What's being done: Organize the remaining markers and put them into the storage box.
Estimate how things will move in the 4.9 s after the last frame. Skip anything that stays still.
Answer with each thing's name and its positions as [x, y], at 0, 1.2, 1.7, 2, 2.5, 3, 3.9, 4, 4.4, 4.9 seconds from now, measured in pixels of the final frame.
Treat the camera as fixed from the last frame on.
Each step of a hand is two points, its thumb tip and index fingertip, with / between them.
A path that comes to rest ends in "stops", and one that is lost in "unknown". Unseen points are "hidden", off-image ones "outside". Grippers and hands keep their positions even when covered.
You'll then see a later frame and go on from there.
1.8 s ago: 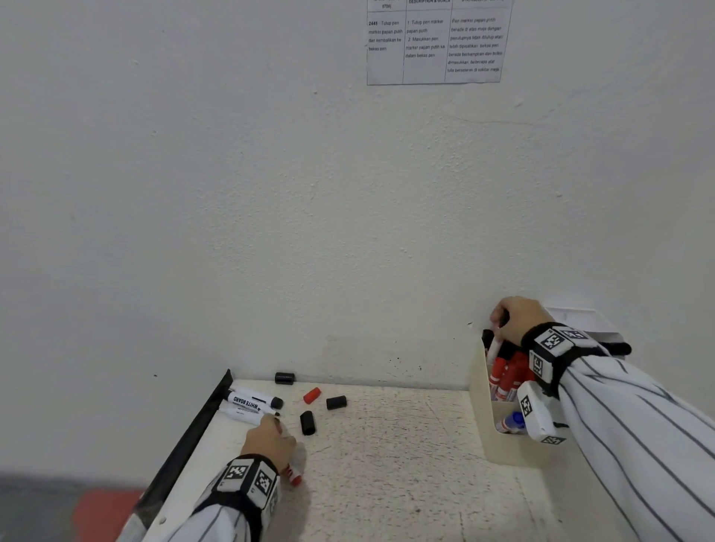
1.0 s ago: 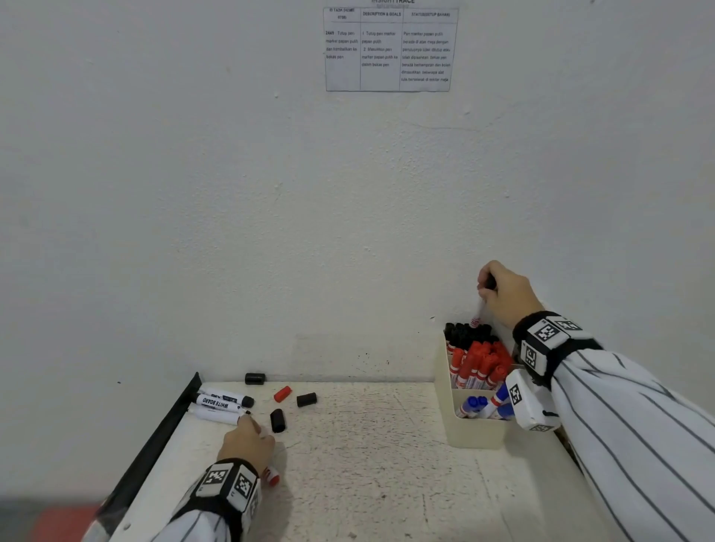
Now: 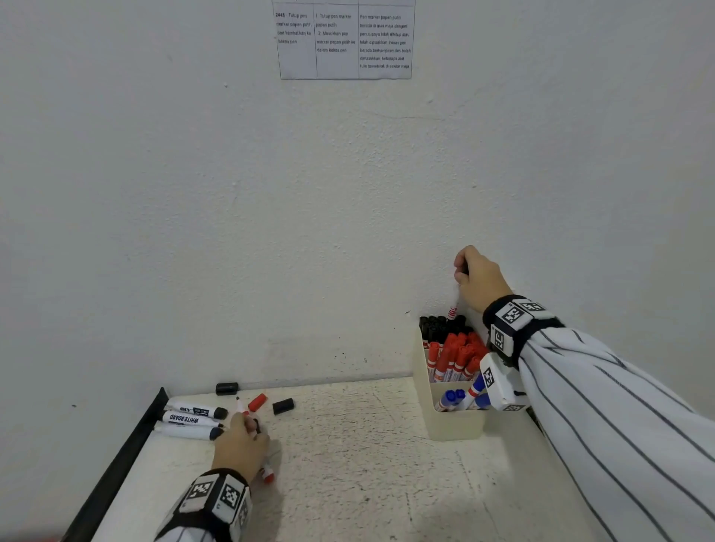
red-banded white marker with black cap: [458, 293] [461, 292] [451, 301] [447, 303] [447, 308] [442, 279] [428, 323] [427, 324] [434, 307] [456, 293]
red whiteboard marker: [257, 445] [276, 423] [278, 423] [277, 422] [277, 422] [277, 423] [277, 426] [276, 427] [276, 425] [291, 423]
left hand: [264, 430]/[256, 429] [281, 426]/[285, 436] [283, 426]/[287, 435] [282, 427]/[286, 434] [282, 425]/[286, 433] [281, 424]/[285, 433] [280, 429]/[284, 439] [280, 429]/[284, 438] [281, 426]/[284, 437] [296, 425]/[298, 434]
right hand: [467, 278]/[457, 268] [465, 271]/[458, 264] [454, 284]/[449, 269] [439, 281]/[451, 272] [438, 290]/[450, 278] [445, 251]/[449, 241] [423, 310]/[433, 297] [417, 304]/[431, 297] [437, 275]/[437, 269] [458, 277]/[459, 266]

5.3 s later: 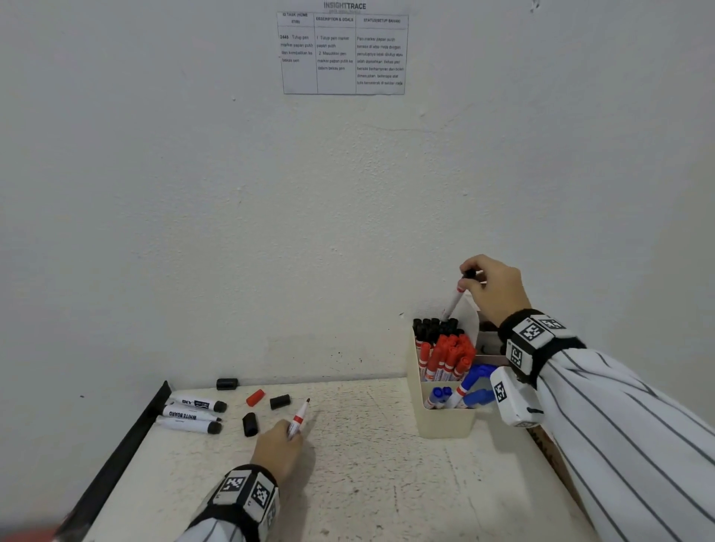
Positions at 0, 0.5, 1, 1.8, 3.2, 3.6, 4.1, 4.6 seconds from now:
red-banded white marker with black cap: [457, 297] [477, 290] [552, 299] [512, 350] [504, 350] [507, 352] [499, 359] [499, 359]
red whiteboard marker: [295, 425] [302, 429] [324, 430] [322, 430] [316, 434] [298, 438] [233, 444] [167, 452]
left hand: [299, 426]/[301, 438] [308, 432]/[307, 439] [329, 432]/[330, 437] [325, 432]/[326, 442] [319, 433]/[319, 445] [305, 441]/[302, 444] [236, 441]/[239, 459] [162, 453]/[164, 464]
right hand: [464, 280]/[461, 271] [493, 263]/[490, 254] [584, 256]/[573, 253] [512, 357]/[507, 348] [503, 356]/[507, 349] [509, 356]/[509, 348] [419, 287]/[416, 287] [261, 389]/[247, 381]

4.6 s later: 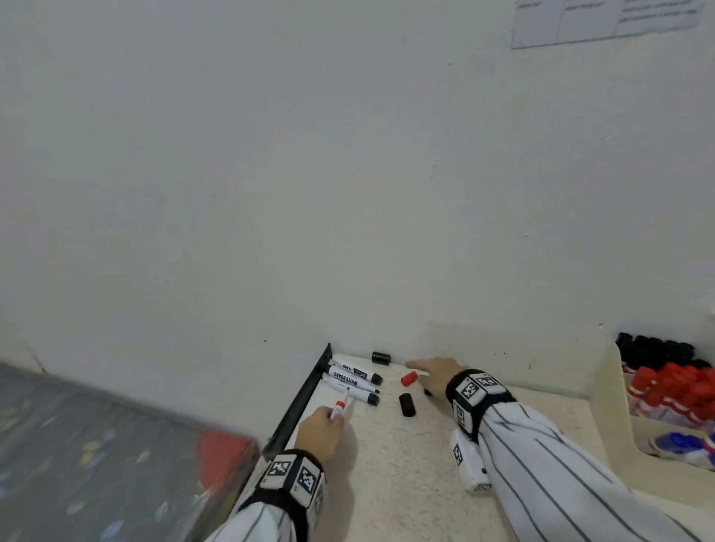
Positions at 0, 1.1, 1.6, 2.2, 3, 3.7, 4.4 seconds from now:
red whiteboard marker: [337, 410] [370, 415] [375, 422] [440, 436] [492, 427] [640, 356] [653, 375]
red marker cap: [409, 379] [404, 385] [416, 371] [460, 423] [501, 412] [663, 310] [670, 339]
left hand: [335, 411]/[333, 419] [367, 415]/[367, 418] [376, 421]/[380, 422] [440, 435]/[445, 418] [488, 420]/[497, 447] [389, 398]/[375, 386] [390, 413]/[380, 417]
right hand: [422, 373]/[405, 361] [415, 384]/[390, 378] [413, 374]/[408, 365] [453, 407]/[462, 426] [497, 380]/[515, 411] [657, 305]/[650, 307] [663, 338]/[661, 327]

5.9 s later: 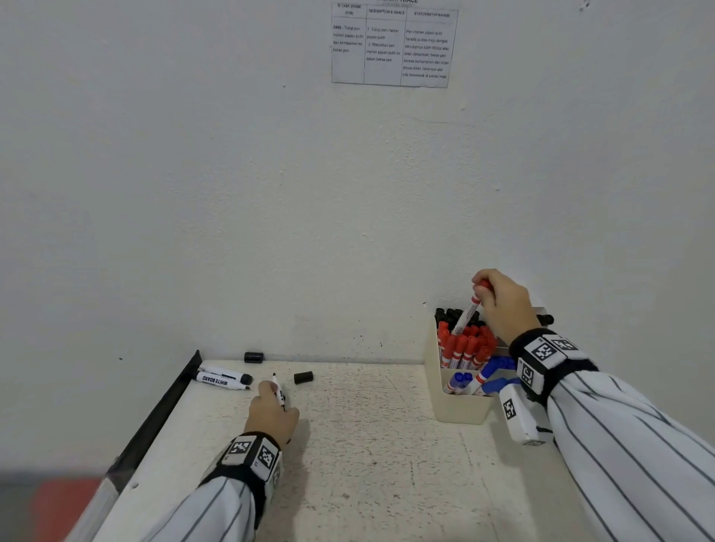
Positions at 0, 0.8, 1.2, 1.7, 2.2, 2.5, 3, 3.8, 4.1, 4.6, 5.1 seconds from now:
red whiteboard marker: [468, 313] [446, 345] hidden hidden hidden hidden hidden hidden hidden hidden hidden
red marker cap: [484, 287] [443, 328] hidden hidden hidden hidden hidden hidden hidden hidden hidden
black whiteboard marker: [278, 394] [289, 402] [256, 401] [225, 413] [278, 411] [310, 415] [319, 422] [344, 425] [341, 421] [337, 421] [361, 378]
black marker cap: [274, 395] [274, 395] [274, 395] [277, 400] [324, 372] [337, 391] [343, 406] [360, 411] [361, 404] [354, 406] [377, 355]
left hand: [291, 407]/[276, 392] [294, 410]/[284, 385] [259, 399]/[257, 401] [227, 417]/[230, 411] [281, 415]/[285, 402] [317, 415]/[321, 398] [323, 424]/[324, 402] [350, 409]/[357, 431] [351, 408]/[351, 427] [349, 407]/[357, 428] [242, 391]/[238, 384]
right hand: [482, 285]/[473, 282] [446, 332]/[442, 328] [382, 320]/[374, 321] [276, 410]/[271, 400] [321, 376]/[322, 367] [339, 398]/[330, 383] [342, 400]/[341, 393] [358, 389]/[366, 409] [366, 385]/[369, 407] [353, 386]/[364, 407] [366, 356]/[371, 351]

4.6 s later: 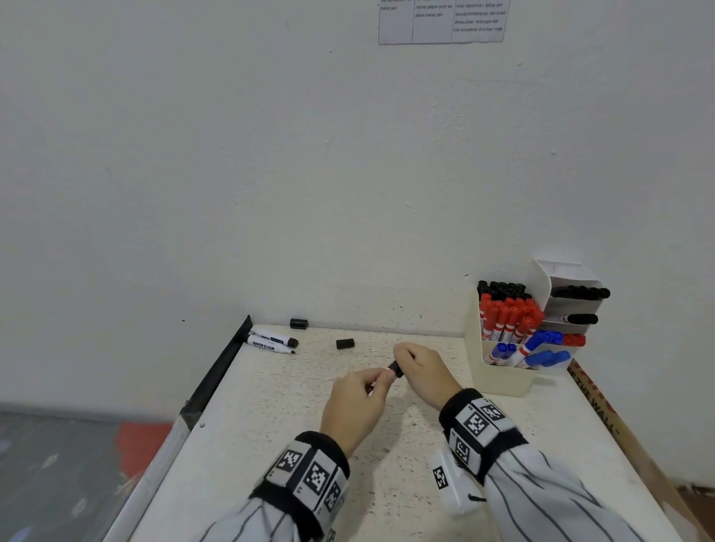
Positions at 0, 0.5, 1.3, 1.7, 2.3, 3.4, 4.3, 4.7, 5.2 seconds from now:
black whiteboard marker: [381, 379] [403, 344] [490, 298] [591, 308] [574, 319] hidden [583, 319] stops
black marker cap: [397, 368] [420, 321] [519, 285] [621, 307] [582, 320] hidden [586, 319] stops
black whiteboard marker: [270, 345] [265, 343] [318, 346] [359, 358] [357, 362] [291, 365] [341, 364] [356, 364] [359, 364]
black marker cap: [345, 343] [345, 343] [345, 343] [345, 343] [345, 343] [341, 344] [364, 345] [377, 345] [379, 348]
left hand: [392, 368]/[399, 387] [290, 353]/[286, 346] [318, 349]/[310, 354] [361, 361]/[350, 366] [362, 359]/[355, 368] [290, 362]/[288, 363] [346, 368]/[347, 353] [354, 361]/[356, 365] [352, 361]/[358, 366]
right hand: [395, 350]/[406, 369] [408, 322]/[413, 318] [515, 285]/[508, 275] [621, 309]/[614, 294] [577, 325]/[572, 317] [344, 355]/[333, 336] [362, 348]/[357, 342] [373, 350]/[371, 337] [385, 350]/[373, 344]

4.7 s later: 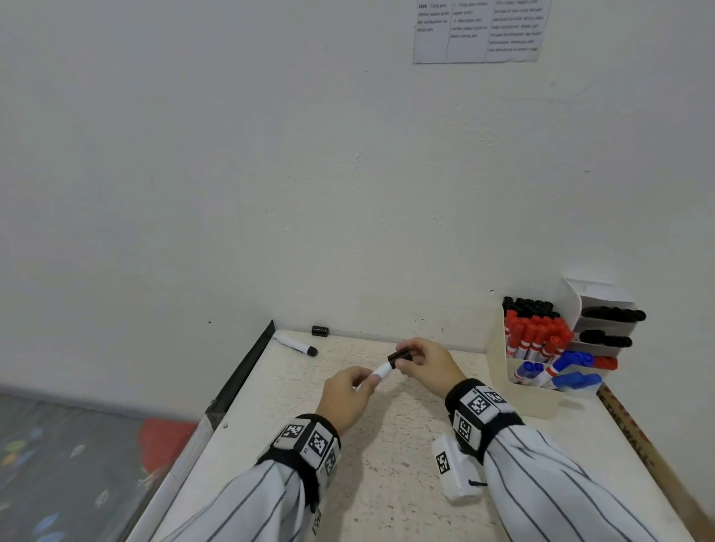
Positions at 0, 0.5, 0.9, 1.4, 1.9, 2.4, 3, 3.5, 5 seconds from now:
black whiteboard marker: [378, 374] [382, 375] [380, 381] [389, 380] [405, 377] [414, 379] [410, 355] [429, 340] [588, 337]
black marker cap: [399, 356] [401, 360] [403, 365] [413, 367] [415, 370] [425, 370] [433, 335] [449, 321] [595, 339]
black whiteboard marker: [296, 345] [296, 345] [296, 345] [296, 345] [296, 345] [296, 345] [296, 345] [309, 337] [370, 372]
left hand: [376, 371]/[377, 376] [374, 371]/[380, 377] [393, 373]/[393, 378] [402, 374]/[408, 377] [406, 368]/[406, 389] [416, 366]/[423, 390] [360, 354]/[360, 362] [325, 348]/[315, 352] [373, 369]/[366, 378]
right hand: [395, 361]/[393, 348] [407, 362]/[396, 355] [400, 358]/[393, 357] [413, 357]/[403, 361] [416, 349]/[421, 373] [424, 350]/[430, 370] [426, 323]/[432, 337] [442, 314]/[440, 312] [597, 343]/[586, 329]

